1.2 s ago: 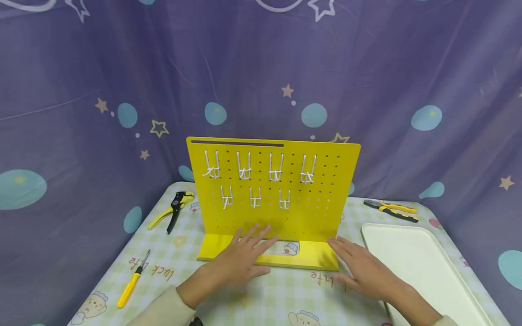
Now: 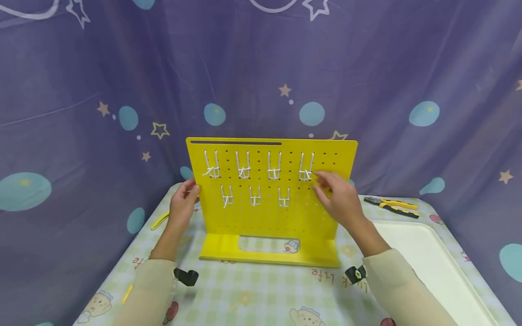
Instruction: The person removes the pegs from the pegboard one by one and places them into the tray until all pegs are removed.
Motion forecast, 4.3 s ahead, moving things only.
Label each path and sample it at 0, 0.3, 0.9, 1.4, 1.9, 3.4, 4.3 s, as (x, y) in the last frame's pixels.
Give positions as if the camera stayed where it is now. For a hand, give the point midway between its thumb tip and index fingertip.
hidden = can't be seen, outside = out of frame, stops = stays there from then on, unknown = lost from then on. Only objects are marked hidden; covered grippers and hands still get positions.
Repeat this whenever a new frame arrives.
large white peg hook: (306, 170) (306, 169) (306, 169) (306, 169) (307, 169) (332, 174) (386, 212)
right hand: (307, 181) (300, 175) (298, 172) (299, 171) (299, 171) (326, 176) (382, 215)

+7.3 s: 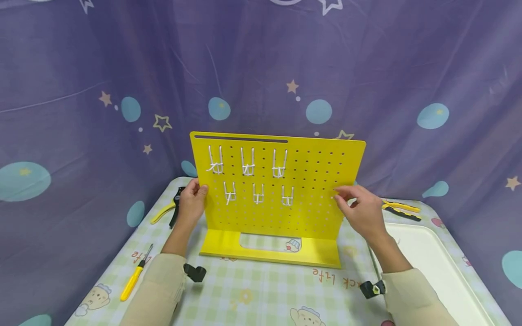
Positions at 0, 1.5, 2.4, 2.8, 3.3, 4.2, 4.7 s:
small white peg hook: (287, 197) (287, 197) (287, 196) (296, 199) (326, 206) (389, 219) (411, 234)
right hand: (330, 194) (282, 199) (282, 199) (292, 201) (323, 208) (384, 220) (405, 236)

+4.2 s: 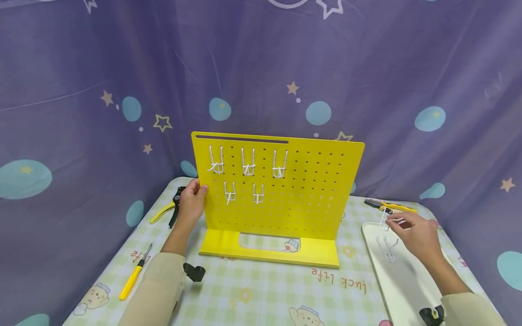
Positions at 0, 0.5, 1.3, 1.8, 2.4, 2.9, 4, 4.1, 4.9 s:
small white peg hook: (387, 219) (408, 234) (406, 248) stops
right hand: (382, 221) (402, 236) (406, 243) (402, 222) (354, 201) (317, 187) (272, 170) stops

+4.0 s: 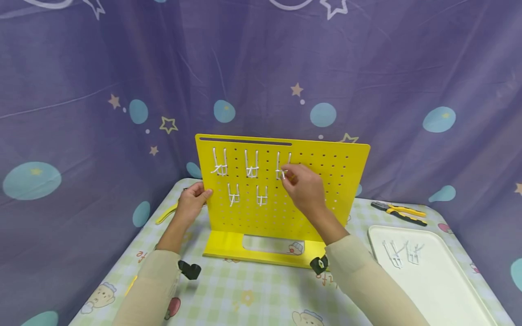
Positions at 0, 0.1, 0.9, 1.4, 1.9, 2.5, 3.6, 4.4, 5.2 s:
large white peg hook: (282, 168) (282, 168) (283, 167) (296, 170) (338, 186) (395, 205) (438, 250) (430, 259) (430, 259)
right hand: (275, 172) (275, 171) (275, 169) (288, 173) (330, 190) (386, 210) (433, 252) (436, 241) (372, 198)

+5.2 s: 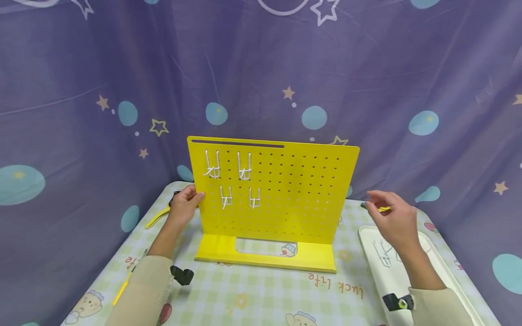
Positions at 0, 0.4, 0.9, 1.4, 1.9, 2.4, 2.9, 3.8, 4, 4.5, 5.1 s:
small white peg hook: (254, 199) (254, 199) (254, 199) (254, 199) (254, 199) (254, 199) (254, 200) (278, 208) (296, 211) (344, 229) (383, 265)
right hand: (362, 198) (308, 196) (256, 202) (247, 201) (248, 199) (248, 200) (248, 199) (272, 210) (290, 214) (338, 232) (375, 267)

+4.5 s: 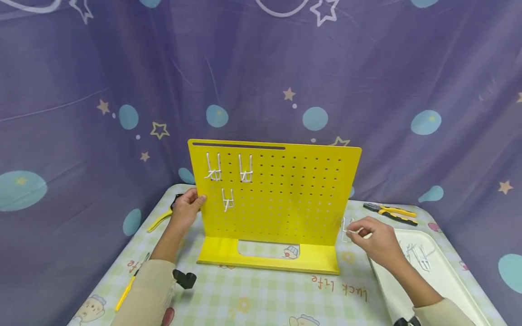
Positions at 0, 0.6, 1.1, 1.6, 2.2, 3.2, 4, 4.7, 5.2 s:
small white peg hook: (347, 230) (387, 267) (392, 279) stops
right hand: (341, 233) (379, 268) (392, 278) (396, 260) (371, 228) (293, 195) (246, 178) (239, 172) (237, 171)

